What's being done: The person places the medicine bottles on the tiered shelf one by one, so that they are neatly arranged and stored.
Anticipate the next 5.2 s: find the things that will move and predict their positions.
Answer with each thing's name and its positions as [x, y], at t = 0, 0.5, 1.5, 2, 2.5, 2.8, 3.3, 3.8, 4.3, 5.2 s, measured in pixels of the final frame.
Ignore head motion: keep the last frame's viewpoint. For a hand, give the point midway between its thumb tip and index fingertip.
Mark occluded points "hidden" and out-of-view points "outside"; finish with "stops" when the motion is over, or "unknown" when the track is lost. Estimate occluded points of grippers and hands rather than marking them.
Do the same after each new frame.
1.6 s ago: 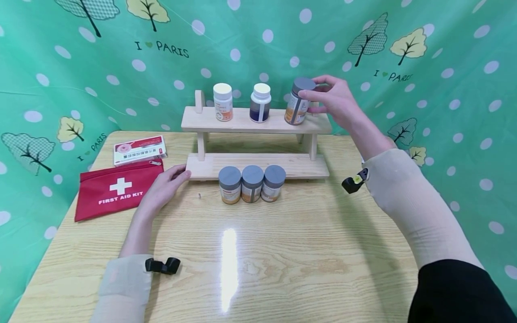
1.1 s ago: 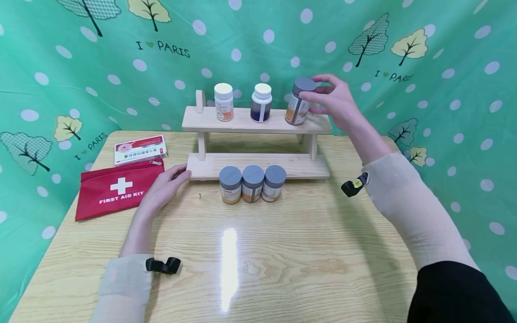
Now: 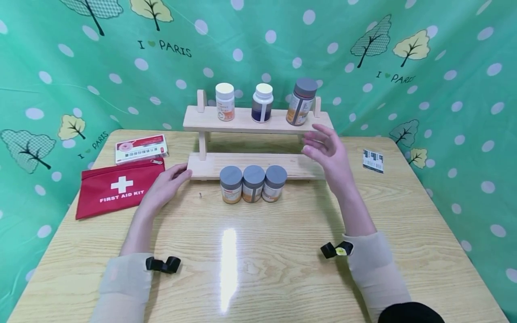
gray-capped medicine bottle with white label: [274, 183] [274, 183] [274, 183] [274, 183] [274, 184] [274, 184] [274, 184] [274, 184] [274, 183] [287, 172]
right hand: [307, 135] [289, 152] [271, 175] [270, 179] [269, 179] [269, 179] [269, 179] [270, 179] [270, 178] [284, 163]

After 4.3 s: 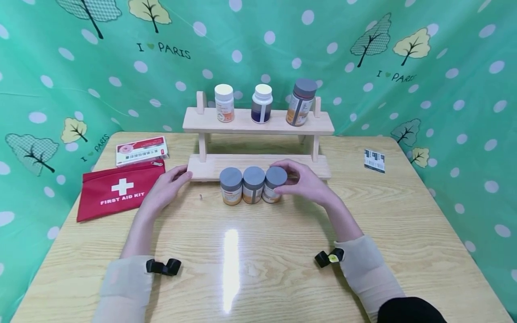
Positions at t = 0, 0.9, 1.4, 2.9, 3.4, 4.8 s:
gray-capped medicine bottle with white label: [274, 184] [286, 173] [293, 162] [295, 154] stops
right hand: [270, 179] [284, 164] [294, 150] [295, 142] [296, 142] [305, 132]

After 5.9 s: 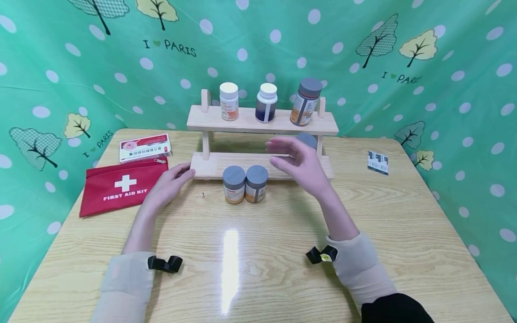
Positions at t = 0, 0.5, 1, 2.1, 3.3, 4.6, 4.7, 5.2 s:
gray-capped medicine bottle with striped label: [256, 184] [256, 184] [256, 183] [258, 182] [267, 153] stops
right hand: [268, 150] [250, 172] [248, 177] [253, 176] [263, 141] [260, 139] stops

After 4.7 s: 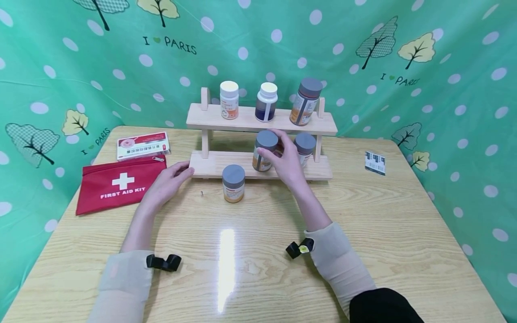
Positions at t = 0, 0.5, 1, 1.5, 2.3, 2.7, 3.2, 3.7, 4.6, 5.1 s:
gray-capped medicine bottle with orange label: [233, 183] [233, 183] [233, 183] [233, 183] [233, 183] [234, 183] [233, 183] [233, 183] [230, 152] [228, 150]
right hand: [260, 138] [259, 138] [265, 133] [269, 127] [226, 165] [224, 176] [225, 177] [224, 177] [221, 141] [219, 136]

